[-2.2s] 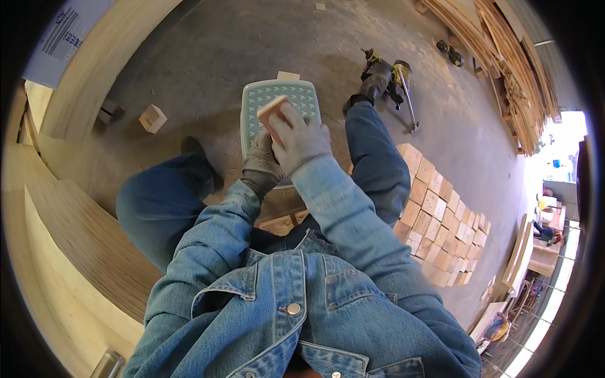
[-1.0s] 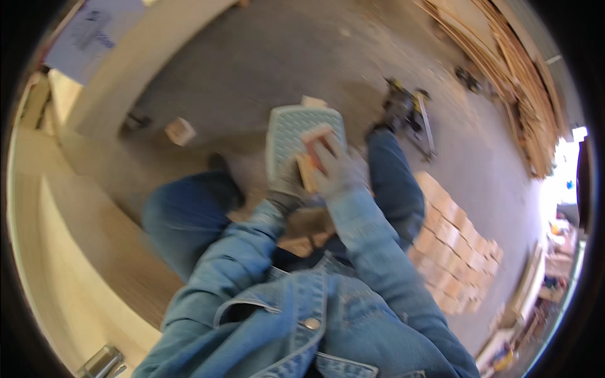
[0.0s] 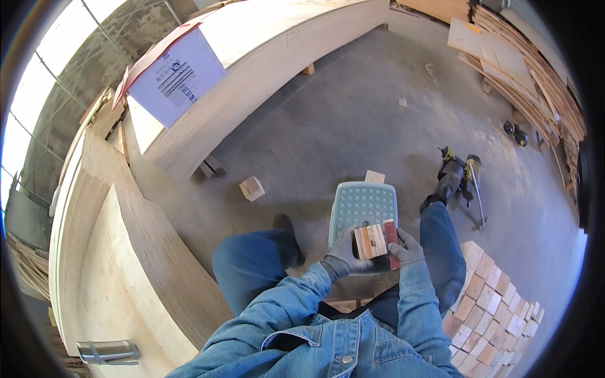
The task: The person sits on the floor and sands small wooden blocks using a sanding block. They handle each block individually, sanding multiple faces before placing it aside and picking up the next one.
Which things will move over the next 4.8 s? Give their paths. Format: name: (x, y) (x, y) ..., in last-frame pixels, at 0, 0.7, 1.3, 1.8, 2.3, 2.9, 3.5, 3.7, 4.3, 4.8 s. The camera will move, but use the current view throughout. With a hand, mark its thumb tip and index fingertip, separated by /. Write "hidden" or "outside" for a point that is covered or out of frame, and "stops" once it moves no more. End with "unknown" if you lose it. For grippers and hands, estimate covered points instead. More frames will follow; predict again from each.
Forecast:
layered wooden block: (371, 241) (368, 236) (370, 231) (369, 234) (368, 229) stops
red sanding block: (391, 245) (387, 238) (392, 244) (393, 247) (400, 249) (413, 222) (401, 242) (398, 243) (400, 236) (400, 238)
left hand: (373, 262)/(361, 227) (365, 246)/(356, 224) (372, 248)/(361, 221) (375, 258)/(360, 221) (372, 252)/(358, 216) stops
right hand: (389, 246)/(395, 229) (384, 243)/(390, 223) (388, 248)/(396, 228) (387, 250)/(395, 234) (390, 265)/(403, 242) (399, 239)/(409, 217) (390, 261)/(399, 239) (388, 263)/(395, 241) (389, 255)/(396, 234) (390, 258)/(397, 236)

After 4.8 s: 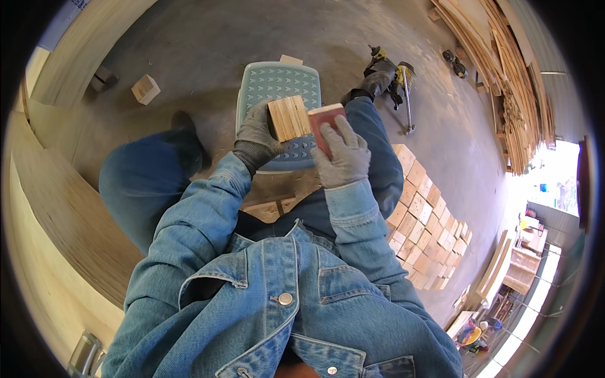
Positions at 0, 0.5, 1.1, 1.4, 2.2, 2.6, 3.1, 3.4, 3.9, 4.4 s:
red sanding block: (328, 129) (339, 154) (332, 155) (320, 133) (321, 136) (306, 104) (296, 108) (300, 105) (293, 99) (302, 155)
right hand: (316, 154)/(324, 127) (327, 178)/(334, 152) (321, 178)/(328, 152) (309, 158)/(319, 130) (306, 160)/(316, 131) (298, 126)/(305, 98) (291, 131)/(294, 101) (293, 127)/(298, 99) (287, 121)/(292, 93) (295, 181)/(298, 152)

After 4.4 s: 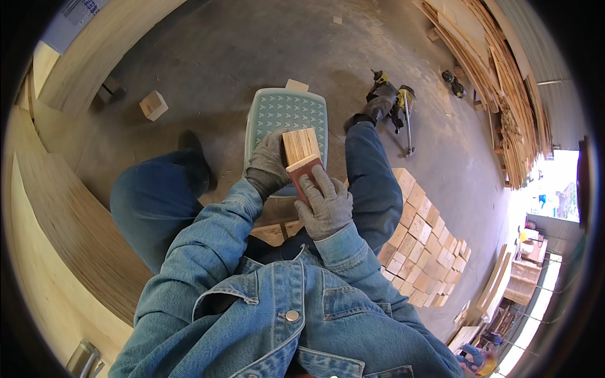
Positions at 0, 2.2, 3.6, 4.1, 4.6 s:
red sanding block: (308, 180) (322, 169) (317, 135) (309, 134) (312, 176)
right hand: (301, 205)/(304, 177) (313, 192)/(319, 165) (303, 145)/(310, 116) (304, 158)/(308, 129) (306, 197)/(308, 170)

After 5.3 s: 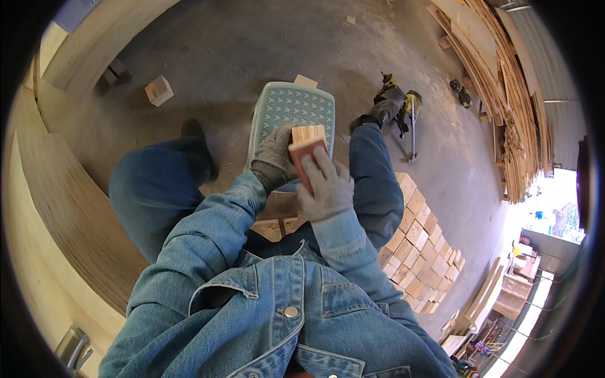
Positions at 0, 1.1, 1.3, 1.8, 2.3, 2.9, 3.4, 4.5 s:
layered wooden block: (308, 136) (307, 144) (305, 143) (307, 143) (303, 146) (293, 149) (310, 142) (306, 145)
red sanding block: (310, 164) (335, 152) (332, 146) (336, 162) (337, 169) (310, 140) (307, 178) (329, 119)
left hand: (308, 163)/(301, 129) (306, 157)/(287, 130) (305, 153)/(292, 134) (298, 163)/(288, 142) (293, 170)/(279, 122) (306, 164)/(298, 128) (306, 155)/(300, 132) (306, 166)/(296, 126)
right hand: (302, 188)/(307, 158) (331, 163)/(341, 140) (328, 161)/(334, 135) (328, 178)/(339, 152) (326, 184)/(340, 159) (304, 166)/(309, 139) (300, 203)/(303, 174) (319, 142)/(326, 117)

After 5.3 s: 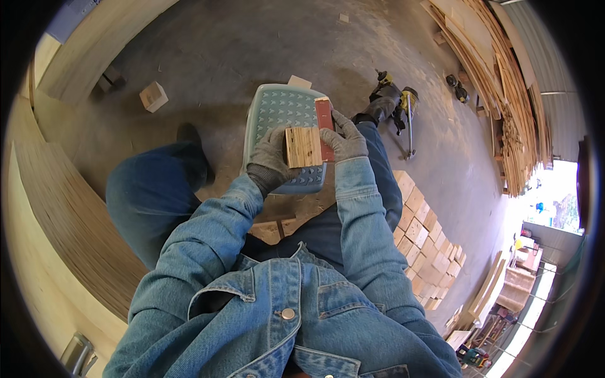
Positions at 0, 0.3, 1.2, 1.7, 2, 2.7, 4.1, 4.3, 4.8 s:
layered wooden block: (303, 147) (302, 147) (302, 148) (301, 148) (295, 147) (292, 146) (297, 140) (297, 140) (291, 141)
red sanding block: (325, 129) (329, 178) (332, 164) (329, 163) (331, 171) (324, 170) (331, 167) (330, 160) (316, 123)
left hand: (297, 168)/(288, 127) (299, 164)/(288, 127) (298, 164)/(288, 128) (294, 169)/(288, 128) (295, 164)/(286, 130) (297, 166)/(285, 131) (286, 162)/(270, 122) (291, 164)/(278, 120) (299, 161)/(285, 120)
right hand: (320, 135)/(328, 116) (327, 179)/(335, 161) (332, 168)/(339, 149) (329, 168)/(336, 149) (329, 176)/(337, 159) (320, 173)/(330, 157) (326, 170)/(337, 154) (319, 177)/(334, 153) (304, 143)/(312, 117)

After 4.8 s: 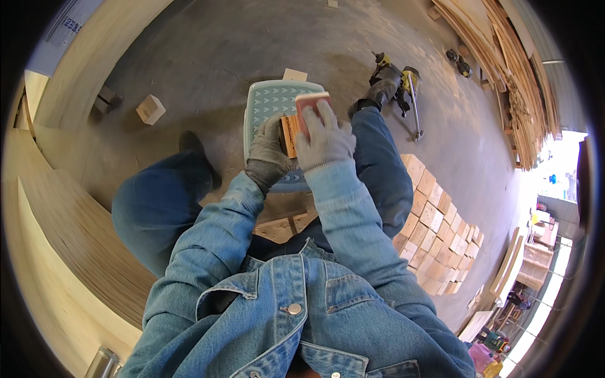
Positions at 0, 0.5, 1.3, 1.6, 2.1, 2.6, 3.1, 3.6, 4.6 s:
layered wooden block: (291, 136) (301, 134) (316, 154) (304, 142) (300, 150) (308, 135) (307, 142) stops
red sanding block: (314, 115) (326, 154) (340, 118) (330, 129) (300, 104) (315, 172) (333, 117) (347, 151) (340, 157)
left hand: (302, 156)/(283, 115) (305, 156)/(289, 116) (322, 178)/(306, 133) (316, 160)/(301, 127) (317, 159)/(300, 124) (311, 154)/(294, 122) (308, 161)/(290, 122) (286, 152)/(280, 121) (215, 114)/(238, 118)
right hand: (304, 137)/(309, 110) (315, 177)/(320, 150) (324, 137)/(337, 115) (316, 157)/(327, 130) (293, 131)/(296, 106) (310, 199)/(311, 175) (323, 135)/(332, 112) (336, 165)/(350, 143) (333, 168)/(346, 145)

